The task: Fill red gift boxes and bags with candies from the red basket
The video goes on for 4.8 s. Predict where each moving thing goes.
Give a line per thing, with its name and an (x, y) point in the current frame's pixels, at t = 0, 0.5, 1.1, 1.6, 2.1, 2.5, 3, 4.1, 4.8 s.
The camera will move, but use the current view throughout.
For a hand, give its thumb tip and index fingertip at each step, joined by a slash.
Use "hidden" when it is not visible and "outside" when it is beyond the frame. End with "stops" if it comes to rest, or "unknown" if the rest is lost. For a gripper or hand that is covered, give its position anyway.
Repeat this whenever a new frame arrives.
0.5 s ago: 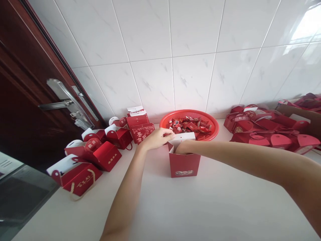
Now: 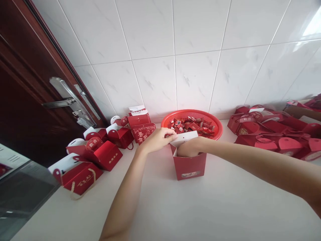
red snack packet with cartoon face: hidden (184, 148) (184, 158) (184, 156) (184, 157) (185, 159) (186, 164) stops
left hand: (179, 135)/(173, 143) (180, 134)/(177, 141) (179, 141)/(175, 147) (178, 140)/(175, 147) (178, 142)/(175, 150) (178, 145)/(174, 155) (179, 149)/(174, 159) (181, 153)/(178, 164) (181, 152)/(178, 163)

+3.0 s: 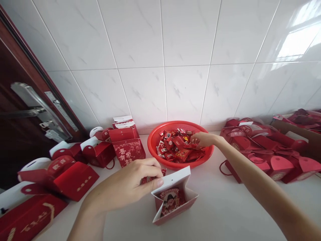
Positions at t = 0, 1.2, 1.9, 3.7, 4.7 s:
red gift bag with window: (174, 197) (176, 204) (175, 203) (174, 202) (179, 218)
red snack packet with cartoon face: (171, 200) (172, 205) (171, 204) (170, 205) (171, 216)
left hand: (163, 179)/(156, 191) (165, 186)/(161, 200) (164, 185)/(161, 199) (163, 184)/(156, 201) (170, 198)/(165, 209)
right hand: (196, 148)/(193, 144) (171, 152)/(169, 154) (172, 136)/(173, 133) (177, 133)/(179, 132) (202, 190)/(185, 172)

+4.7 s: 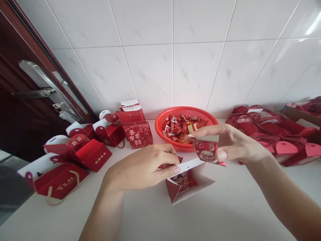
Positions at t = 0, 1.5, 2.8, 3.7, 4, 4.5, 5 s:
red gift bag with window: (188, 183) (188, 188) (178, 178) (177, 168) (178, 161) (178, 159) (189, 160)
red and white triangular candy pack: (207, 149) (222, 189) hidden hidden hidden hidden hidden
left hand: (181, 167)/(175, 176) (190, 177)/(182, 183) (180, 162)/(170, 171) (174, 150)/(169, 156) (174, 141)/(169, 146) (172, 131)/(168, 141) (178, 141)/(171, 144)
right hand: (214, 157)/(196, 145) (220, 195)/(214, 195) (180, 172)/(174, 173) unknown

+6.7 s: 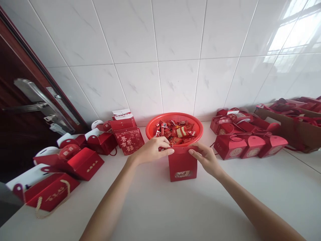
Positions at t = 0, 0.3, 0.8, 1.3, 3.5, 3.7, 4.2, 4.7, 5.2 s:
red gift bag with window: (183, 165) (184, 159) (177, 128) (179, 135) hidden hidden hidden hidden hidden
red floral gift bag with calligraphy: (130, 141) (130, 141) (130, 141) (130, 141) (130, 141) (130, 141) (130, 141) (133, 146) (144, 150)
left hand: (174, 150)/(171, 156) (171, 135)/(167, 144) (165, 105)/(163, 114) (170, 112)/(169, 119) (164, 167)/(167, 165) (162, 166)/(165, 163) (156, 162)/(156, 148) (126, 131)/(124, 139) (137, 139)/(139, 134)
right hand: (189, 149)/(186, 150) (187, 133)/(186, 137) (180, 101)/(185, 110) (184, 109)/(187, 118) (221, 141)/(216, 139) (174, 170)/(167, 172) (161, 167)/(163, 168) (161, 170)/(164, 170) (161, 171)/(163, 171)

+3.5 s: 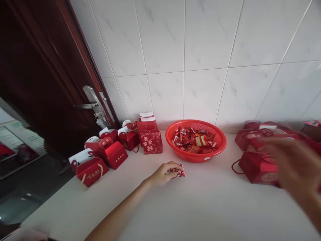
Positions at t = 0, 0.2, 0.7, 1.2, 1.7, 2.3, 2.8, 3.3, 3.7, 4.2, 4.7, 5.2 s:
red floral gift bag with calligraphy: (151, 142) (151, 142) (151, 142) (155, 147) (164, 152) (167, 169) (169, 169) stops
small red candy with white lettering: (180, 171) (176, 172) (179, 171) (178, 173) (177, 175) (203, 136) (199, 127) hidden hidden hidden hidden hidden
gold and red snack packet: (200, 141) (200, 141) (200, 141) (200, 141) (200, 141) (200, 141) (200, 141) (200, 141) (199, 134) (199, 128) hidden hidden
left hand: (181, 173)/(184, 172) (179, 172)/(181, 169) (174, 166)/(175, 153) (150, 131)/(148, 139) (160, 141)/(161, 136) (165, 150)/(172, 150) (176, 143)/(180, 135) (185, 128)/(184, 129) (184, 129)/(185, 129) (184, 136)/(188, 135) (184, 130)/(185, 136) (188, 135)/(187, 134)
right hand: (251, 158)/(245, 155) (192, 178)/(185, 178) (178, 172)/(180, 174) (178, 176)/(180, 175) (178, 177)/(179, 177) (202, 139)/(203, 140) (199, 129)/(199, 130) (192, 130)/(193, 130) (201, 137)/(201, 132) (199, 128)/(204, 127) (195, 135)/(193, 134) (190, 132)/(191, 128)

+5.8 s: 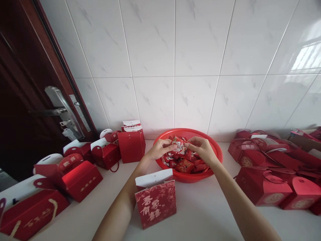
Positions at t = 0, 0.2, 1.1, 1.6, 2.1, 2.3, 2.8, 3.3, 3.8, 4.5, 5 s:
white and red wrapped candies: (179, 145) (179, 147) (175, 141) (174, 141) (173, 141) (173, 141) (172, 141) (170, 142) (171, 143) (171, 138) (172, 139)
dark red wrapped candy: hidden hidden hidden hidden hidden (188, 146) (196, 134) (179, 139) (180, 142) hidden hidden
left hand: (178, 147)/(174, 153) (178, 146)/(174, 153) (174, 141)/(175, 141) (174, 140)/(173, 138) (173, 140)/(173, 137) (174, 141)/(173, 137) (171, 140)/(171, 134) (174, 140)/(176, 142) (176, 147)/(176, 144) (171, 140)/(171, 135) (172, 141)/(172, 137)
right hand: (185, 144)/(187, 146) (185, 144)/(188, 146) (193, 151)/(195, 150) (197, 147)/(196, 144) (191, 158)/(185, 155) (187, 149)/(188, 150) (189, 134)/(190, 136) (177, 141)/(182, 142) (177, 143)/(181, 143) (189, 144)/(190, 144) unknown

